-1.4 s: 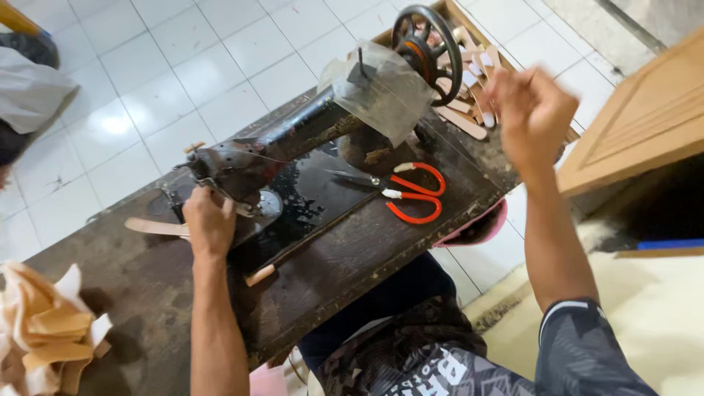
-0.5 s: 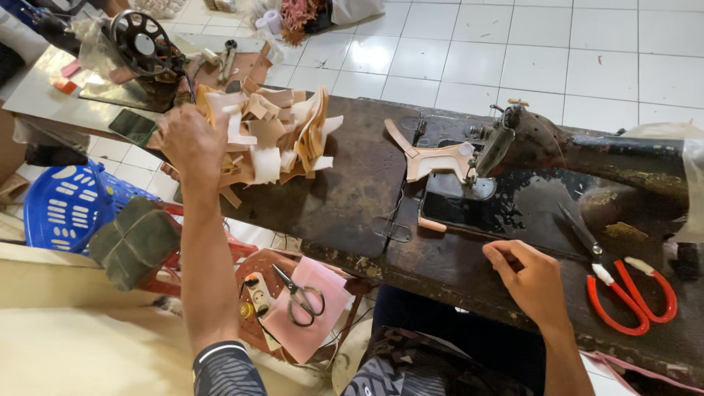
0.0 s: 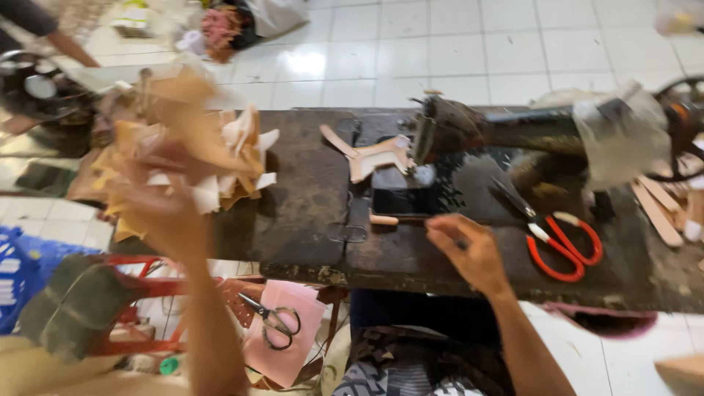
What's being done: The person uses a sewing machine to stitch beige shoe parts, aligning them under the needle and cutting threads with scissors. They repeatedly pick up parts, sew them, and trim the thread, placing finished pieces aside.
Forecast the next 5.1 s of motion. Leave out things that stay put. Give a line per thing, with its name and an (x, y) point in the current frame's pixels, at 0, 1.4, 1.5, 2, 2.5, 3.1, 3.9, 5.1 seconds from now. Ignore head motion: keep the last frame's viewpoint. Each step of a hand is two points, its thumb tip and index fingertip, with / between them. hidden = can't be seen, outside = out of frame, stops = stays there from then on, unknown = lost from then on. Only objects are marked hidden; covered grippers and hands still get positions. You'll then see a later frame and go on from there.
beige shoe upper with white lining: (185, 116) (435, 245) (437, 248) (438, 256) (429, 253) (439, 227) (441, 208) (442, 198)
left hand: (184, 155)/(180, 151) (428, 231)/(427, 220) (429, 235)/(428, 226) (427, 242)/(427, 231) (417, 233)/(418, 226) (407, 222)/(410, 209) (416, 214)/(419, 202) (414, 203)/(416, 193)
right hand: (427, 235)/(428, 222) (437, 235)/(437, 221) (436, 239)/(436, 223) (448, 237)/(445, 228) (450, 234)/(452, 234) (419, 204)/(434, 198) (435, 179)/(440, 176) (442, 154)/(442, 124)

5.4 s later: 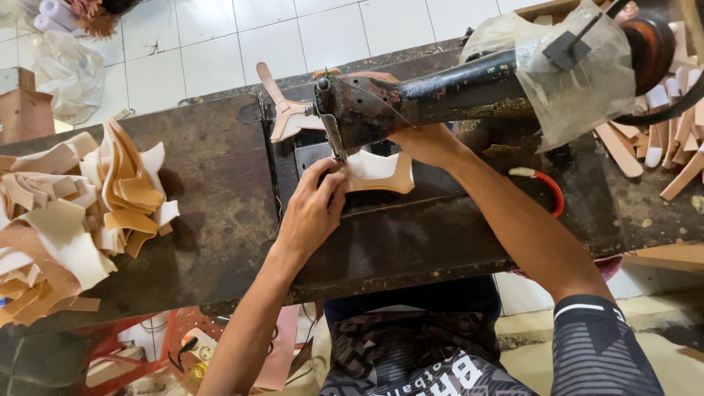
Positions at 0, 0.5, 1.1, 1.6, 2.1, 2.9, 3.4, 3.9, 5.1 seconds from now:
beige shoe upper with attached strap: (293, 117) (293, 117) (286, 88) (284, 89) (305, 118) (280, 140) (280, 121) (272, 98) (279, 99)
red-handled scissors: (521, 185) (521, 185) (445, 194) (416, 172) (431, 170) (427, 168) (434, 168) (432, 169) (433, 162)
left hand: (343, 185)/(342, 174) (340, 185)/(338, 172) (334, 113)/(322, 93) (326, 111)/(318, 85) (299, 102)/(296, 95) (233, 97)/(228, 98) (216, 92)/(222, 95) (225, 97)/(219, 84) (237, 99)/(230, 89)
right hand: (365, 129)/(359, 84) (449, 184)/(451, 156) (427, 205)/(457, 176) (394, 192)/(424, 167) (411, 178)/(431, 148) (412, 178)/(429, 145) (421, 168)/(440, 128) stops

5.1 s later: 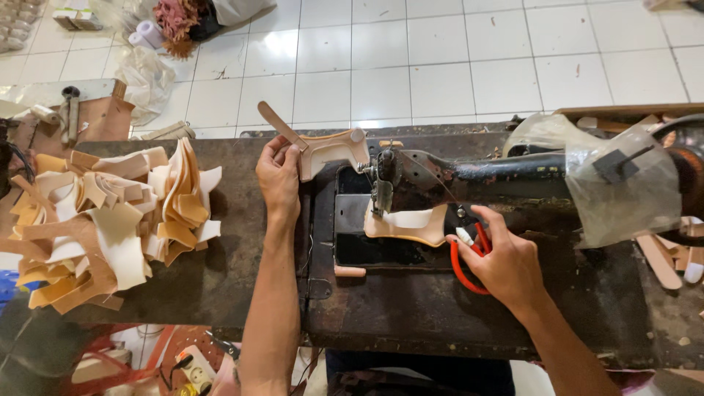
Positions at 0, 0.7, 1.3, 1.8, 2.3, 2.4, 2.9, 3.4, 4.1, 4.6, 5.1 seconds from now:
beige shoe upper with attached strap: (328, 148) (320, 87) hidden hidden hidden hidden hidden hidden hidden hidden hidden
beige shoe upper with white lining: (406, 223) (406, 223) (413, 217) (411, 209) (416, 211) (415, 215) (412, 216) (402, 222) (406, 227) (406, 228) (407, 238)
red-handled scissors: (466, 239) (469, 238) (481, 243) (534, 282) stops
left hand: (294, 144)/(289, 134) (299, 83)/(283, 76) (399, 228)/(398, 214) (401, 229)/(402, 201) (396, 232)/(400, 211) (397, 234)/(402, 214) (404, 240)/(402, 213) (410, 243)/(412, 232) (411, 257)/(418, 237) (412, 255)/(417, 237) (398, 259)/(402, 244)
right hand: (451, 240)/(478, 206) (454, 235)/(478, 204) (476, 250)/(501, 217) (444, 249)/(460, 204) (418, 225)/(437, 196) (417, 232)/(427, 205) (414, 232)/(419, 216) (416, 240)/(424, 226) (421, 189)/(419, 178) (425, 209)/(420, 198) (422, 211)/(415, 201)

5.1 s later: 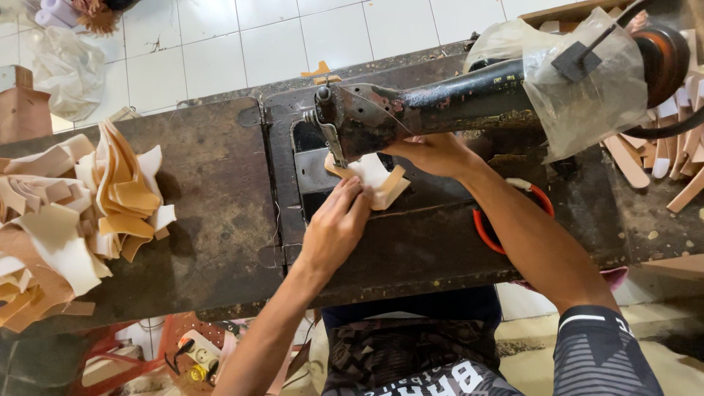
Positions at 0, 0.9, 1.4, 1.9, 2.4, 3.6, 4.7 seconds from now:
beige shoe upper with white lining: (372, 179) (363, 179) (361, 178) (359, 177) (359, 172) (377, 158) (304, 146)
left hand: (366, 203)/(367, 186) (346, 205)/(347, 191) (353, 220)/(359, 199) (347, 216)/(359, 190) (338, 196)/(350, 182) (346, 187)/(340, 177) (337, 192)/(324, 174)
right hand: (385, 149)/(376, 140) (380, 207)/(374, 195) (386, 210)/(380, 205) (386, 210)/(381, 200) (383, 205)/(367, 191) (367, 181)/(365, 179) (370, 154)/(364, 150)

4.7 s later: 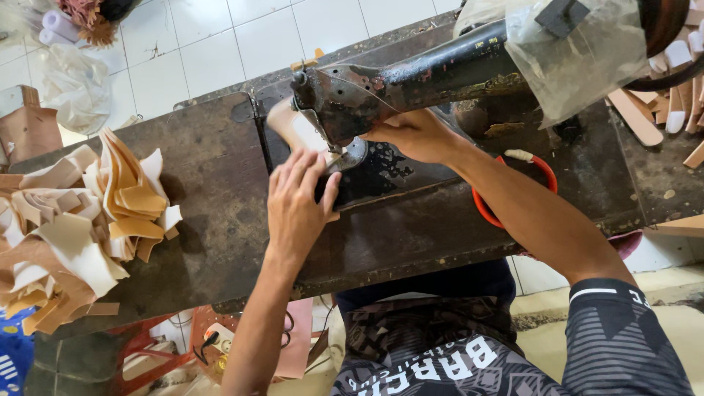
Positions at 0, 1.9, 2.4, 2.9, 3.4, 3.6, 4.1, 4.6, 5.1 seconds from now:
beige shoe upper with white lining: (299, 132) (300, 124) (296, 118) (305, 172) (310, 174) (313, 176) (312, 175) (307, 173) (299, 174)
narrow beige strap: hidden hidden hidden hidden hidden hidden hidden (649, 91) (378, 189)
black sewing machine handwheel: (673, 17) (656, 7) outside stops
left hand: (335, 175)/(321, 158) (302, 143)/(277, 117) (274, 131)/(251, 111) (298, 196)/(266, 168) (287, 207)/(272, 202) (307, 221)/(296, 211) (353, 211)/(351, 198) (352, 206)/(348, 191) (373, 188)/(370, 178)
right hand: (367, 134)/(360, 131) outside (363, 123)/(370, 109) (374, 136)/(364, 120) outside (683, 135)/(683, 129) (669, 103)/(680, 95) (641, 72)/(653, 64) (391, 207)/(395, 199)

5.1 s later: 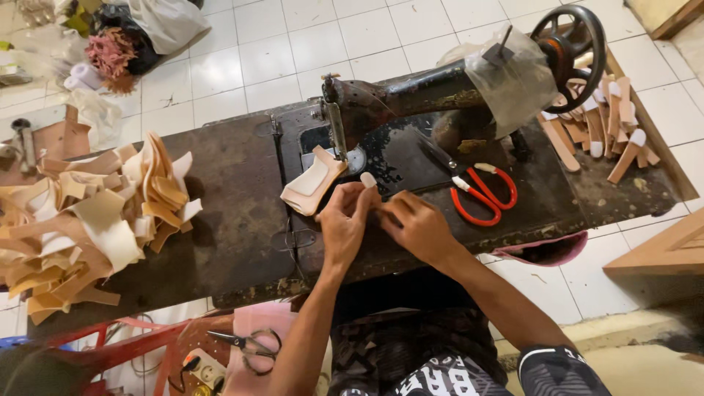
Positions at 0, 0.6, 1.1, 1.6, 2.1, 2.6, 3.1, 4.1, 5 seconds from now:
beige shoe upper with white lining: (312, 181) (312, 181) (312, 181) (312, 181) (312, 181) (327, 171) (326, 171) (323, 170) (325, 164)
narrow beige strap: (374, 196) (370, 222) (361, 204) (362, 207) (362, 206) (387, 166) (363, 164) (367, 159) (363, 165)
small white velcro tab: (367, 179) (364, 192) (390, 179) (385, 178) hidden hidden hidden hidden hidden
black sewing machine handwheel: (565, 58) (565, 58) (565, 58) (565, 58) (565, 58) (565, 58) (565, 58) (568, 62) (575, 69)
left hand: (370, 194)/(367, 188) (366, 198)/(366, 199) (354, 189)/(338, 176) (355, 186)/(351, 176) (354, 185)/(352, 178) (343, 185)/(340, 173) (346, 191)/(342, 182) (341, 190)/(344, 166) (337, 189)/(343, 171)
right hand: (384, 211)/(388, 203) (370, 205)/(373, 191) (394, 182)/(395, 173) (388, 181)/(388, 174) (480, 358)/(466, 306) (386, 161)/(387, 158) (367, 160)/(369, 159) (564, 29)/(574, 20) (366, 154)/(370, 148)

